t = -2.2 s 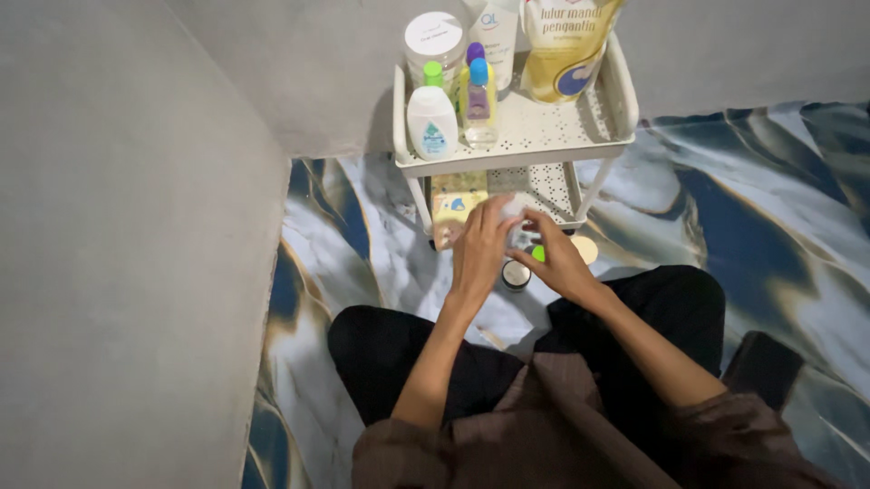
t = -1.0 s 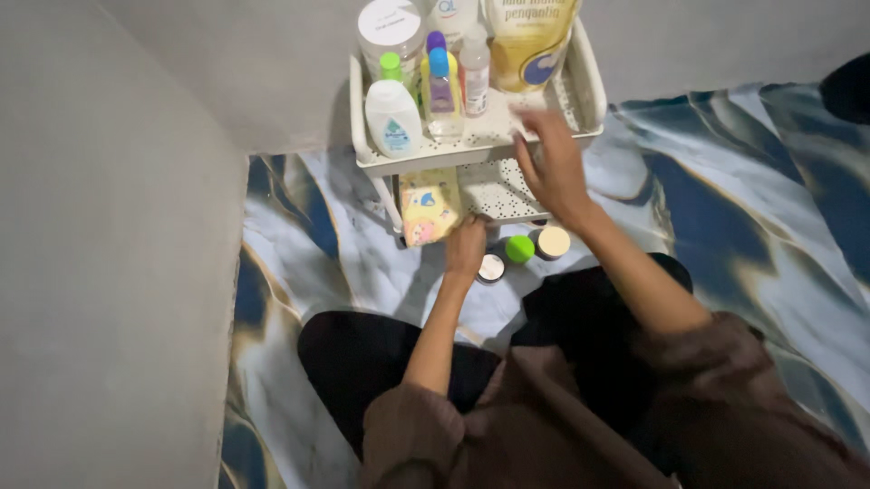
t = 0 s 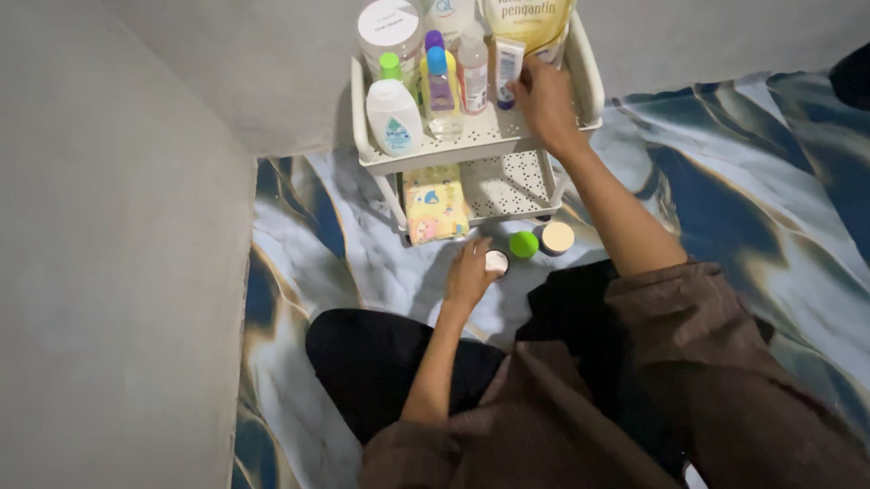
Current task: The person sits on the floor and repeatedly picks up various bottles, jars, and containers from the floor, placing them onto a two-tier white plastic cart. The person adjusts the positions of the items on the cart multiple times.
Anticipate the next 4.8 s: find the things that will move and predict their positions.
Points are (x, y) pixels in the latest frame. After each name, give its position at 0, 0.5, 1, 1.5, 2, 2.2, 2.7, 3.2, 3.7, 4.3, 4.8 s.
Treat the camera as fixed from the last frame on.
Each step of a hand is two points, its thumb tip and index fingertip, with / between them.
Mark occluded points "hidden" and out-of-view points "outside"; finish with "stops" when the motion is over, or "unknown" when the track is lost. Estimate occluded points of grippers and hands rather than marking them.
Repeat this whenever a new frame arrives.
small black jar with white top: (495, 262) (491, 273) (501, 106) (494, 109) (491, 107) (476, 115) stops
yellow jar with green lid: (523, 244) (523, 244) (514, 250) (550, 199) (531, 102) (527, 98) (538, 102) (538, 102) (524, 101) (507, 110) (500, 136)
dark jar with cream lid: (556, 238) (556, 238) (556, 238) (556, 238) (556, 238) (556, 238) (561, 234) (586, 152) (592, 88) (549, 92) (549, 107)
left hand: (500, 271)/(488, 238) (498, 291)/(489, 253) (509, 134)/(490, 79) (500, 136)/(480, 102) (505, 127)/(488, 99) (557, 177)/(548, 165) (564, 252)/(569, 225) (593, 179)/(570, 111) (572, 151)/(545, 106) (544, 157)/(522, 127) (459, 124)/(418, 91)
right hand: (511, 86)/(514, 71) (537, 201)/(548, 181) (507, 268)/(511, 236) (538, 212)/(562, 176) (525, 122)/(537, 75) (520, 118)/(535, 80) (587, 174)/(588, 157) (575, 184)/(589, 115) (572, 115)/(596, 46) (553, 122)/(546, 66) (542, 123)/(536, 76)

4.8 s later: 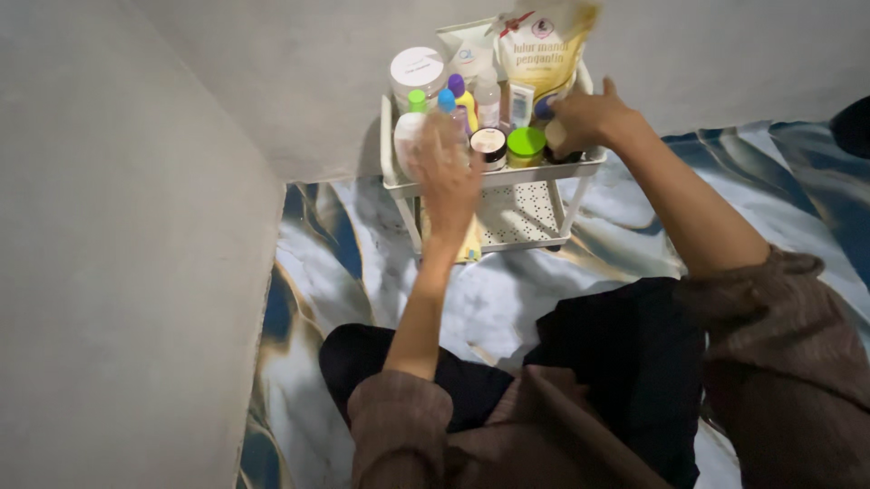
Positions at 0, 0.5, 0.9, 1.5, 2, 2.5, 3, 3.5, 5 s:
white baby lotion bottle: (411, 141) (425, 143) (438, 234) (446, 280) stops
clear bottle with green cap: (417, 103) (417, 103) (421, 139) (415, 153) (474, 257) (474, 280) stops
clear bottle with blue cap: (450, 115) (450, 115) (450, 115) (450, 115) (450, 115) (446, 120) (492, 260) (526, 276) (506, 273)
yellow bottle with purple cap: (464, 105) (464, 105) (464, 105) (464, 105) (464, 105) (464, 105) (464, 105) (463, 119) (536, 269)
left hand: (480, 150)/(444, 121) (440, 148)/(413, 126) (447, 244)/(431, 222) (452, 290)/(440, 267) (429, 215)/(416, 202) (462, 138)/(431, 122) (510, 269)/(494, 244) (525, 287)/(518, 269) (502, 102)/(487, 70)
right hand: (555, 155)/(550, 114) (449, 109)/(446, 81) (420, 126)/(422, 108) (420, 146)/(415, 127) (486, 260)/(478, 241) (475, 281)/(476, 266) (486, 148)/(496, 139) (467, 113)/(470, 92) (531, 113)/(535, 88)

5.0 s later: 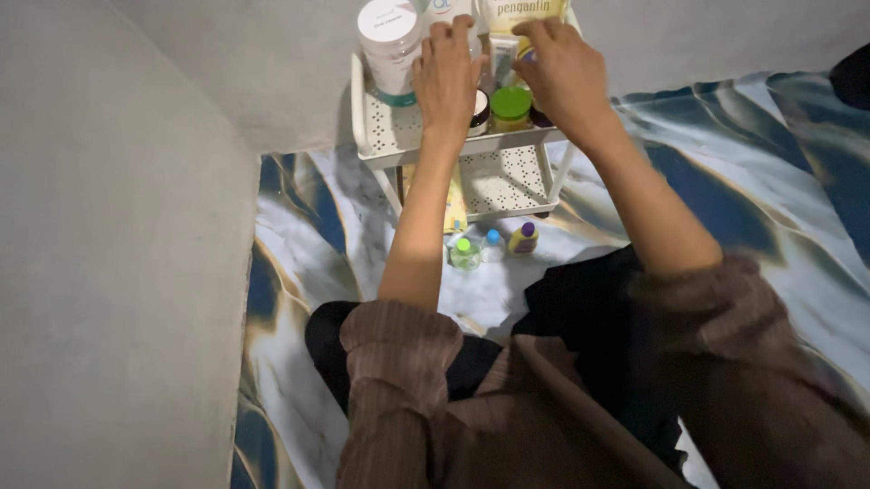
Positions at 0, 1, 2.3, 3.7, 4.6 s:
clear bottle with pink label: (474, 54) (526, 241) (499, 44) (494, 53) (494, 53)
small white tube with blue cap: (504, 60) (564, 230) (555, 36) (529, 63) (529, 63)
white baby lotion bottle: (428, 257) (428, 257) hidden (437, 251) (398, 122)
clear bottle with green cap: (464, 253) (464, 253) (464, 253) (459, 254) (402, 72)
left hand: (483, 59)/(465, 22) (525, 237)/(523, 215) (504, 32)/outside (443, 261)/(439, 239) (401, 112)/(399, 82)
right hand: (515, 71)/(518, 41) (571, 227)/(571, 217) (576, 34)/(587, 13) (469, 259)/(465, 239) (409, 79)/(401, 57)

